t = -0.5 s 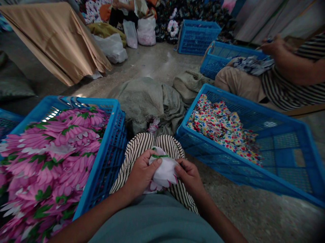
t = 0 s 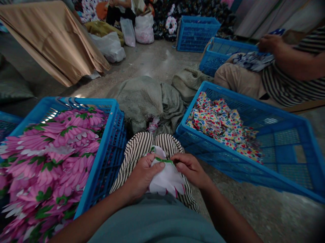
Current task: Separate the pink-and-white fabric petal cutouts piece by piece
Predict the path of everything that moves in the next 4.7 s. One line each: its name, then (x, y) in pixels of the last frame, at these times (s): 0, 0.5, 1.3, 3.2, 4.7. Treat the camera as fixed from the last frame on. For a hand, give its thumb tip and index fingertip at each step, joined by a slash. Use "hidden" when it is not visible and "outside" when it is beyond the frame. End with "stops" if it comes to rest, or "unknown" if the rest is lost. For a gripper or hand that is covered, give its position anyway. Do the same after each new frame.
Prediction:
pink-and-white fabric petal cutout: (167, 178) (165, 176) (165, 163) hidden hidden
left hand: (165, 163)/(165, 162) (167, 165)/(166, 166) (163, 155)/(163, 151) (72, 129)/(72, 128) (164, 148)/(161, 145)
right hand: (177, 164)/(169, 167) (178, 159)/(175, 169) (169, 167)/(170, 167) (166, 158)/(167, 169) (169, 156)/(170, 144)

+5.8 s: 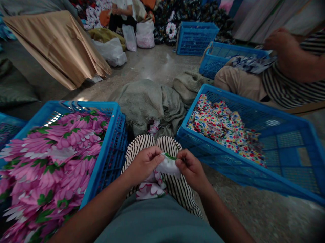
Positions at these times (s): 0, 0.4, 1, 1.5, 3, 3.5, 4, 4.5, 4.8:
pink-and-white fabric petal cutout: (169, 165) (167, 173) (167, 173) (165, 167) (167, 168) (167, 176) (164, 172) (156, 168) (165, 172)
left hand: (166, 157)/(164, 161) (168, 160)/(169, 167) (168, 157)/(169, 159) (165, 156)/(164, 160) (166, 157)/(165, 162) (171, 166)/(170, 169) (166, 157)/(164, 157) (158, 153)/(161, 154) (164, 157)/(163, 155)
right hand: (176, 161)/(177, 163) (174, 163)/(175, 162) (167, 157)/(170, 160) (173, 163)/(173, 159) (176, 157)/(178, 165) (171, 160)/(177, 169) (181, 159)/(175, 161) (182, 157)/(172, 162) (173, 165)/(171, 165)

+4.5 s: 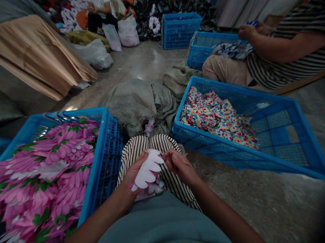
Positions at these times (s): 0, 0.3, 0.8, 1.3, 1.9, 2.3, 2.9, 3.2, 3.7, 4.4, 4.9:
pink-and-white fabric petal cutout: (148, 169) (157, 172) (156, 162) (156, 164) (161, 171) (158, 166) (158, 158) (165, 161) (162, 161) (151, 171) (145, 176)
left hand: (149, 153)/(152, 154) (155, 157)/(154, 155) (156, 157)/(157, 156) (154, 157)/(157, 154) (157, 160)/(159, 159) (153, 157)/(152, 154) (150, 155)/(152, 150) (153, 158)/(149, 150) (162, 163)/(161, 163) (146, 152)/(155, 159) (143, 159)/(153, 173)
right hand: (172, 154)/(164, 160) (164, 164)/(163, 163) (159, 170)/(157, 170) (167, 163)/(162, 157) (172, 149)/(166, 146) (173, 154)/(171, 153) (168, 158)/(169, 160) (168, 158)/(172, 161) (164, 160)/(166, 164) (165, 165)/(166, 169) (158, 170)/(159, 172)

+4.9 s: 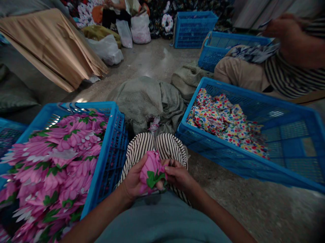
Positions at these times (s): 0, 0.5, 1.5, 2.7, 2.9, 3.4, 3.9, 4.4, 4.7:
pink-and-white fabric petal cutout: hidden hidden (161, 160) (162, 175) (157, 168) (159, 167) (160, 167) (161, 167) (161, 163)
left hand: (152, 155)/(161, 171) (115, 152)/(112, 144) (155, 153)/(152, 153) (163, 164)/(160, 160) (157, 155)/(152, 153) (153, 153)/(151, 154) (154, 154)/(152, 155) stops
right hand: (165, 168)/(165, 170) (178, 151)/(180, 158) (164, 155)/(162, 150) (169, 158)/(170, 162) (185, 153)/(176, 158) (175, 158)/(169, 157) (174, 159)/(168, 159) (178, 155)/(173, 153) (173, 155)/(172, 159)

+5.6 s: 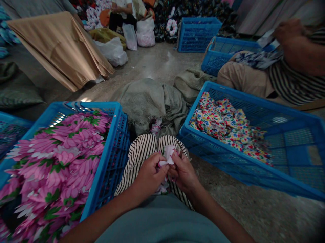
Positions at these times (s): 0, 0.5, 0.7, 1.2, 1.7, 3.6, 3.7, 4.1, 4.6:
pink-and-white fabric petal cutout: (168, 157) (171, 161) (168, 161) (166, 165) (164, 163) hidden hidden hidden hidden
left hand: (169, 166)/(168, 167) (169, 164)/(167, 170) (165, 160)/(162, 168) (163, 159)/(163, 167) (160, 155)/(160, 160) unknown
right hand: (173, 152)/(173, 160) (176, 150)/(176, 161) (171, 157)/(171, 163) (168, 161)/(169, 162) (169, 157)/(167, 162) (186, 152)/(185, 158) (185, 150)/(184, 157) (182, 152)/(182, 158) (178, 152)/(178, 158)

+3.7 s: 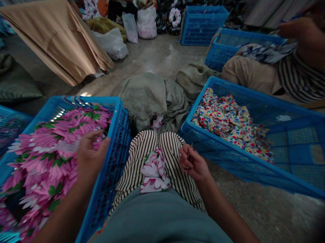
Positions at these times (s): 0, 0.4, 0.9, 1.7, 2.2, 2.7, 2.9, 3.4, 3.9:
pink-and-white fabric petal cutout: hidden hidden (153, 154) (167, 170) (162, 172) (162, 176) (162, 181) (162, 177) (165, 171)
left hand: (122, 145)/(120, 140) (154, 159)/(151, 159) (152, 147)/(152, 152) (163, 156)/(163, 158) (166, 156)/(164, 161) (168, 161)/(165, 167) (169, 163)/(166, 168) (166, 160)/(165, 164) (167, 160)/(166, 162)
right hand: (188, 148)/(187, 154) (185, 149)/(185, 155) (181, 150)/(181, 155) (170, 155)/(170, 159) (173, 166)/(170, 163) (173, 165)/(173, 172) (173, 167)/(174, 174) (173, 171)/(172, 167) (204, 138)/(197, 134)

